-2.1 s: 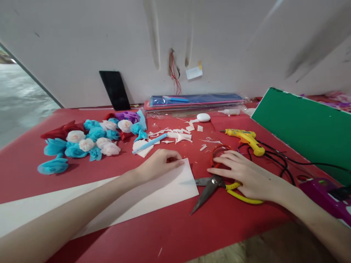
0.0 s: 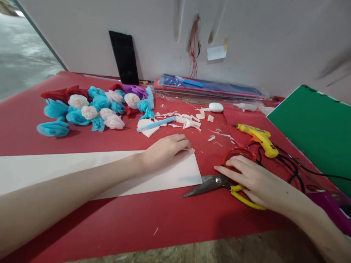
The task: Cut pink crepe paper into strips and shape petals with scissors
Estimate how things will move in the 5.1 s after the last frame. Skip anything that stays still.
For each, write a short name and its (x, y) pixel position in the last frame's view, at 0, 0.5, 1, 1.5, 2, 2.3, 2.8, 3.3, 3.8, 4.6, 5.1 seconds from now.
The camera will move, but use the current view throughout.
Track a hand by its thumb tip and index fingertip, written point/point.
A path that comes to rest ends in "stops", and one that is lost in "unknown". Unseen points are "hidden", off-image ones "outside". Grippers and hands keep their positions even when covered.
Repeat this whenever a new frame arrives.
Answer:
scissors with red and yellow handles: (220, 180) (215, 181) (217, 184) (219, 180) (213, 182) (211, 182) (212, 184) (213, 185) (209, 183) (201, 186) (203, 188)
left hand: (189, 150)/(188, 153) (190, 149)/(188, 152) (190, 150)/(188, 153) (190, 151)/(188, 153) (191, 159)/(186, 154) stops
right hand: (242, 179)/(216, 171) (238, 180)/(212, 171) (241, 183)/(213, 170) (244, 180)/(216, 167) (238, 182)/(209, 168) (237, 184)/(207, 169) (237, 185)/(211, 174) (237, 184)/(214, 176) (233, 185)/(208, 169) (219, 178)/(201, 172) (218, 186)/(202, 172)

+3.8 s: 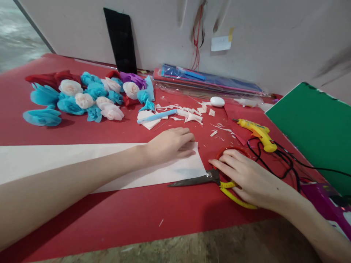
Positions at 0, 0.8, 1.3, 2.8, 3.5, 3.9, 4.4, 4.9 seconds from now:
scissors with red and yellow handles: (212, 176) (204, 179) (206, 180) (216, 171) (215, 173) (209, 173) (203, 172) (204, 172)
long pale pink crepe paper strip: (115, 172) (114, 171) (114, 172) (105, 168) (109, 168) stops
left hand: (193, 151)/(189, 147) (193, 150)/(189, 148) (193, 151)/(189, 147) (170, 142)/(180, 150) (168, 140)/(178, 144) stops
right hand: (235, 178)/(211, 163) (223, 171)/(205, 165) (221, 179)/(205, 165) (242, 167)/(223, 161) (233, 166)/(222, 162) (229, 167)/(217, 162) (221, 164)/(212, 161) (222, 167)/(213, 167)

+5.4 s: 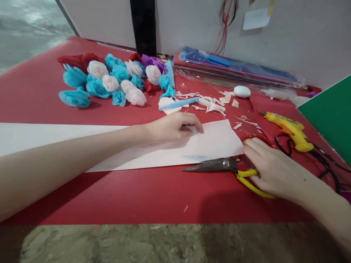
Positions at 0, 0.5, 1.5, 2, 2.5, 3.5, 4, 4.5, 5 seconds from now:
scissors with red and yellow handles: (229, 164) (221, 165) (224, 167) (217, 165) (212, 166) (247, 136) (263, 121) (252, 129) (298, 108)
long pale pink crepe paper strip: (134, 153) (134, 152) (136, 152) (135, 152) (135, 151) (136, 151) (139, 152) (146, 156) (157, 147)
left hand: (187, 133)/(202, 135) (188, 131)/(201, 134) (188, 132)/(200, 134) (189, 131)/(201, 135) (188, 131)/(201, 134) (190, 131)/(201, 135) (192, 130)/(201, 130) (195, 142)/(200, 142) (205, 128)/(198, 129)
right hand: (252, 165)/(244, 164) (246, 164)/(235, 159) (250, 171)/(239, 163) (245, 169)/(239, 169) (231, 164)/(230, 164) unknown

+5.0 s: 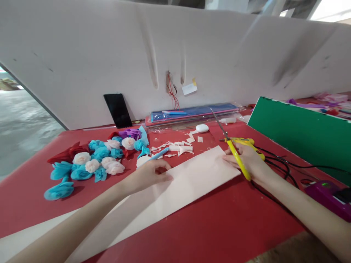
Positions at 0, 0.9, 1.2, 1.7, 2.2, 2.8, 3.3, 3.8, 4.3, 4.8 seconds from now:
scissors with red and yellow handles: (228, 139) (231, 169) (233, 181) (242, 183) (226, 180) (212, 182) stops
long pale pink crepe paper strip: (134, 212) (136, 204) (140, 203) (145, 199) (145, 200) (145, 198) (144, 200) (140, 201) (140, 202) (139, 203)
left hand: (173, 176)/(170, 177) (186, 170)/(189, 162) (185, 161)/(183, 166) (184, 159)/(183, 162) (183, 159)/(183, 161) (183, 158)/(183, 161) (183, 160)/(184, 163) (176, 168)/(174, 171) stops

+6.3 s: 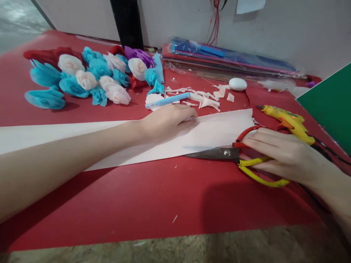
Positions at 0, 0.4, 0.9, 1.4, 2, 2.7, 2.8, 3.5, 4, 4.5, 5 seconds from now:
scissors with red and yellow handles: (230, 154) (230, 155) (227, 155) (223, 153) (224, 154) (221, 152) (221, 153) (223, 155) (221, 155) stops
right hand: (249, 156)/(242, 149) (250, 156)/(241, 150) (247, 158)/(237, 148) (241, 154)/(230, 146) (241, 155)/(234, 151) (238, 155)/(229, 150) (239, 154)/(230, 151) (239, 157)/(244, 160) (237, 157)/(230, 149) (239, 154)/(225, 149) (239, 153)/(234, 156)

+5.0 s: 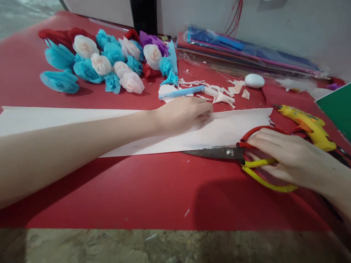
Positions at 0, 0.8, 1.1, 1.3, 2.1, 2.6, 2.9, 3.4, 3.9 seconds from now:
scissors with red and yellow handles: (233, 153) (234, 152) (226, 152) (225, 152) (231, 157) (225, 154) (218, 154) (221, 156) (219, 157)
right hand: (256, 153)/(250, 156) (253, 155)/(246, 150) (245, 154)/(237, 148) (246, 153)/(235, 148) (249, 161)/(244, 157) (245, 160)/(237, 152) (246, 160)/(233, 153) (240, 155)/(238, 157) (242, 157)/(237, 155)

